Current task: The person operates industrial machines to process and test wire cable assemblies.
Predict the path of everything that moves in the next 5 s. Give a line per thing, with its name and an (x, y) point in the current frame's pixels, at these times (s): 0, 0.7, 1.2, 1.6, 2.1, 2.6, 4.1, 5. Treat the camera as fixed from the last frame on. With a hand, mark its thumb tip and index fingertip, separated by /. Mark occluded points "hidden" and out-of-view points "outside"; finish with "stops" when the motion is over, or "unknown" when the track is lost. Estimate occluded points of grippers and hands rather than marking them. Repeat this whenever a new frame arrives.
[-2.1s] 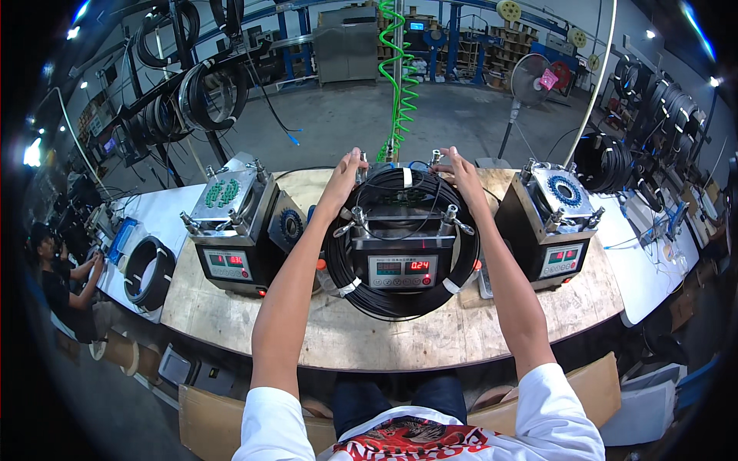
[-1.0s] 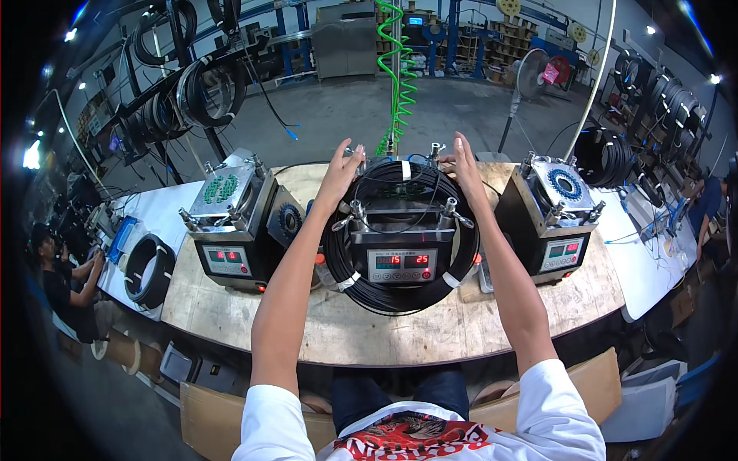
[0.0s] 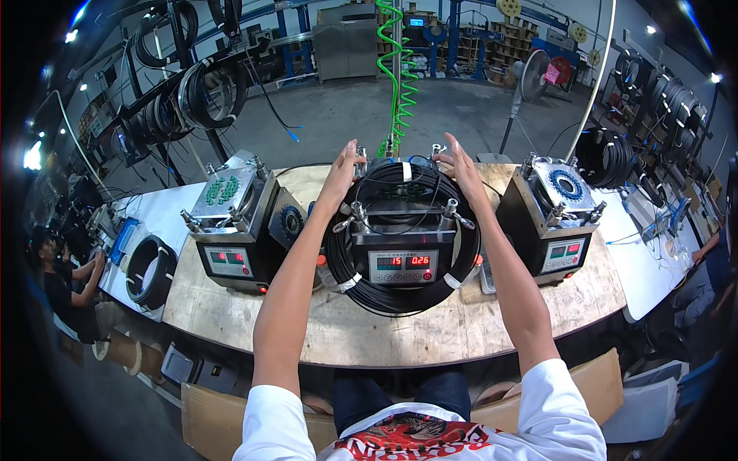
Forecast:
left hand: (352, 143)/(355, 144) (358, 145)/(358, 144) (360, 144)/(363, 144) (357, 145)/(367, 158) (356, 144)/(360, 147) (356, 144)/(368, 157) stops

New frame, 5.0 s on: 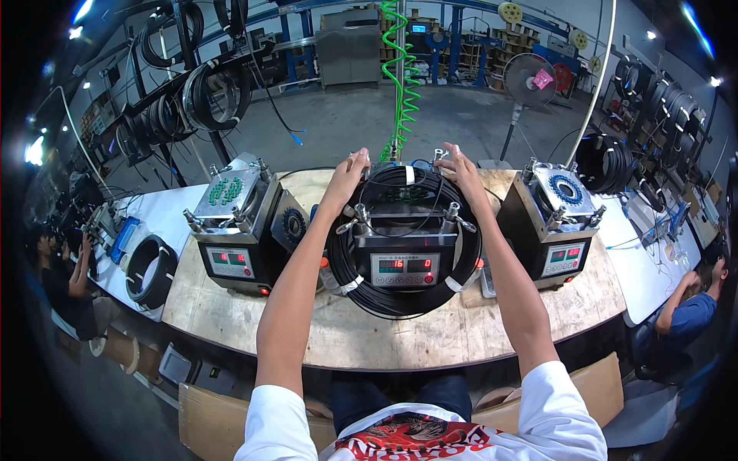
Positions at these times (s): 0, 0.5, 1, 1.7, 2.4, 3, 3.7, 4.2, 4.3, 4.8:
left hand: (363, 150)/(369, 162) (359, 152)/(366, 158) (358, 153)/(364, 155) (353, 153)/(355, 151) (364, 157)/(362, 150) (365, 150)/(347, 147) (346, 153)/(358, 155) (365, 136)/(378, 150) (364, 137)/(384, 154) (344, 174)/(357, 170)
right hand: (457, 146)/(445, 146) (457, 153)/(451, 151) (444, 148)/(445, 160) (439, 147)/(445, 142) (432, 155)/(421, 151) (444, 181)/(440, 164) stops

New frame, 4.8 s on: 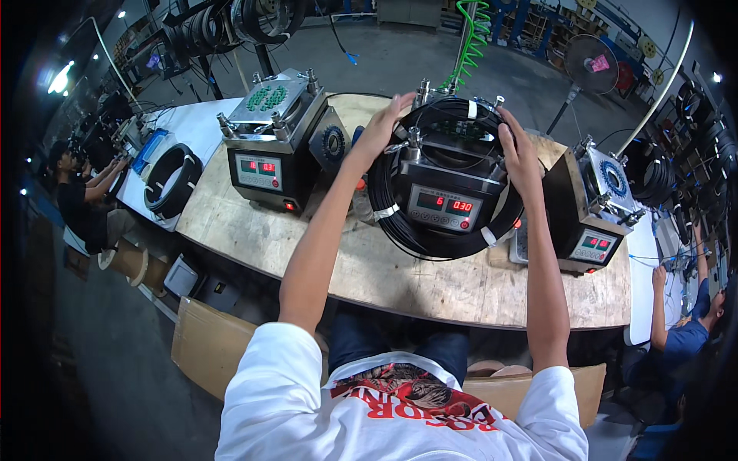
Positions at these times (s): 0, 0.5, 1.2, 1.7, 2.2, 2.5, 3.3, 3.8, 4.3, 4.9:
left hand: (399, 98)/(411, 98) (397, 149)/(388, 137) (397, 147)/(391, 139) (426, 169)/(416, 165) (423, 167)/(392, 117) (423, 167)/(394, 120) stops
right hand: (504, 127)/(501, 111) (507, 131)/(506, 116) (510, 132)/(506, 117) (514, 134)/(512, 119) (511, 184)/(526, 184) (516, 177)/(520, 180) (506, 180)/(528, 160) (494, 157)/(508, 136) (467, 110)/(466, 101) (467, 101)/(474, 94)

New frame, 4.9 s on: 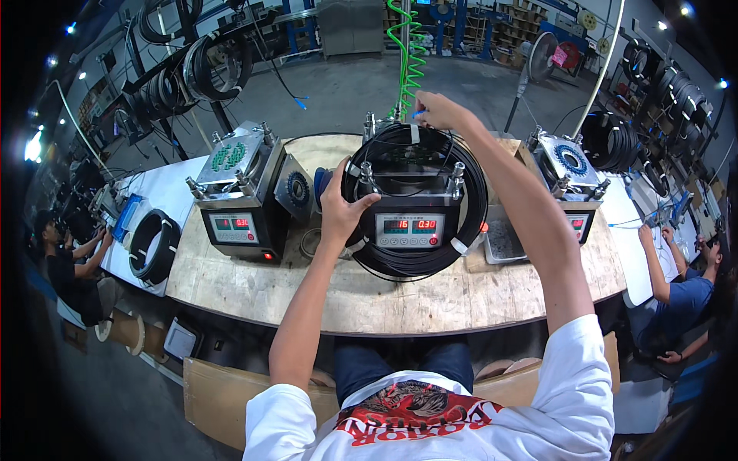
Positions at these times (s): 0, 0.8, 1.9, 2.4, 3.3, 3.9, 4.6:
black coiled cable with blue connectors: (415, 202) (402, 204) (402, 205) (409, 207) (408, 206) (406, 204) (404, 295)
left hand: (380, 197)/(345, 161) (394, 127)/(402, 126) (386, 114)/(381, 109) (374, 158)/(369, 155) (323, 175)/(333, 158) (355, 209)/(338, 164) (339, 295)/(324, 244)
right hand: (412, 123)/(418, 115) (426, 115)/(435, 112) (428, 116)/(433, 108) (434, 125)/(439, 123) (478, 152)/(466, 134) (465, 189)/(469, 147) (471, 283)/(476, 238)

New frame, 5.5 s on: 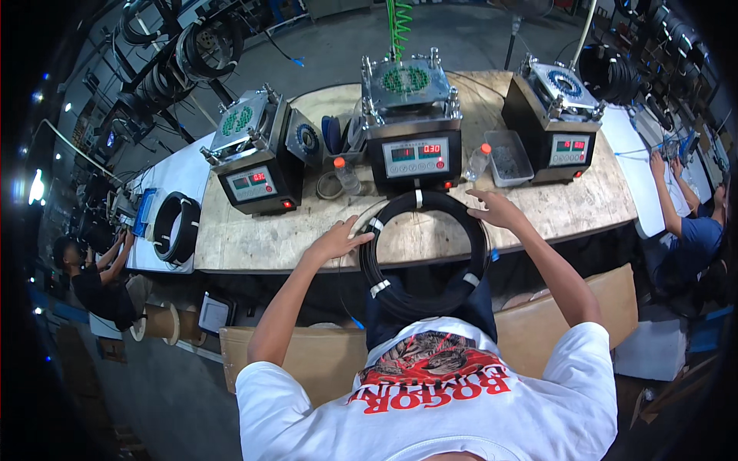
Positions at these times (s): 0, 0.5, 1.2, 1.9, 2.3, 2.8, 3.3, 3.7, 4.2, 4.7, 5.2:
square metal polishing fixture plate: (406, 82) (404, 84) (371, 61) (360, 47) (360, 43) (357, 47) stops
metal spray gun on green hose: hidden hidden hidden (396, 53) (397, 50) (406, 33) (462, 25) (491, 44) (517, 56) (444, 54) (450, 55)
left hand: (372, 239)/(354, 214) (375, 90)/(367, 89) (364, 79)/(354, 83) (357, 71)/(330, 69) (355, 89)/(348, 65) (355, 90)/(347, 65) (364, 83)/(352, 64) (365, 83)/(352, 64) (361, 80)/(348, 64) (356, 78)/(351, 71) (358, 78)/(352, 73)
right hand: (472, 210)/(469, 188) (439, 76)/(441, 84) (384, 37)/(385, 44) (448, 53)/(443, 52) (392, 58)/(391, 49) (395, 15)/(399, 22) outside (486, 52)/(492, 43) (526, 76)/(520, 62) (432, 53)/(425, 43) (443, 49)/(439, 43)

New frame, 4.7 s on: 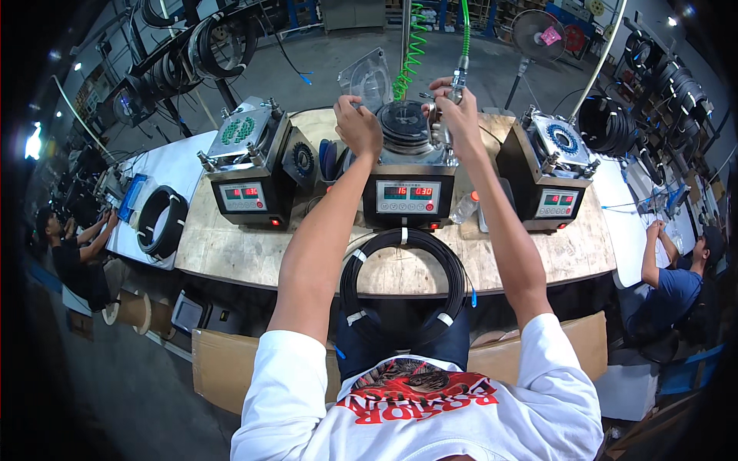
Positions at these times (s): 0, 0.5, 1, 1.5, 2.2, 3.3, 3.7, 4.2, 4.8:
metal spray gun on green hose: (450, 104) (455, 103) (418, 97) (429, 95) (469, 103) (477, 116) (477, 115) (446, 106) (461, 99)
thin round polishing film: (406, 119) (406, 119) (406, 119) (406, 119) (406, 119) (405, 120) (412, 120) (397, 99) (407, 121)
left hand: (359, 109)/(355, 101) (360, 109)/(356, 103) (354, 111)/(347, 99) (359, 107)/(354, 94) (365, 110)/(365, 102) (395, 135)/(407, 125) (396, 132)/(413, 126) (374, 109)/(383, 90) (388, 121)/(407, 105)
right hand: (437, 97)/(432, 86) (448, 93)/(445, 87) (416, 83)/(416, 77) (430, 79)/(430, 74) (461, 92)/(459, 87) (460, 111)/(457, 107) (459, 111)/(457, 105) (435, 101)/(433, 99) (454, 92)/(454, 83)

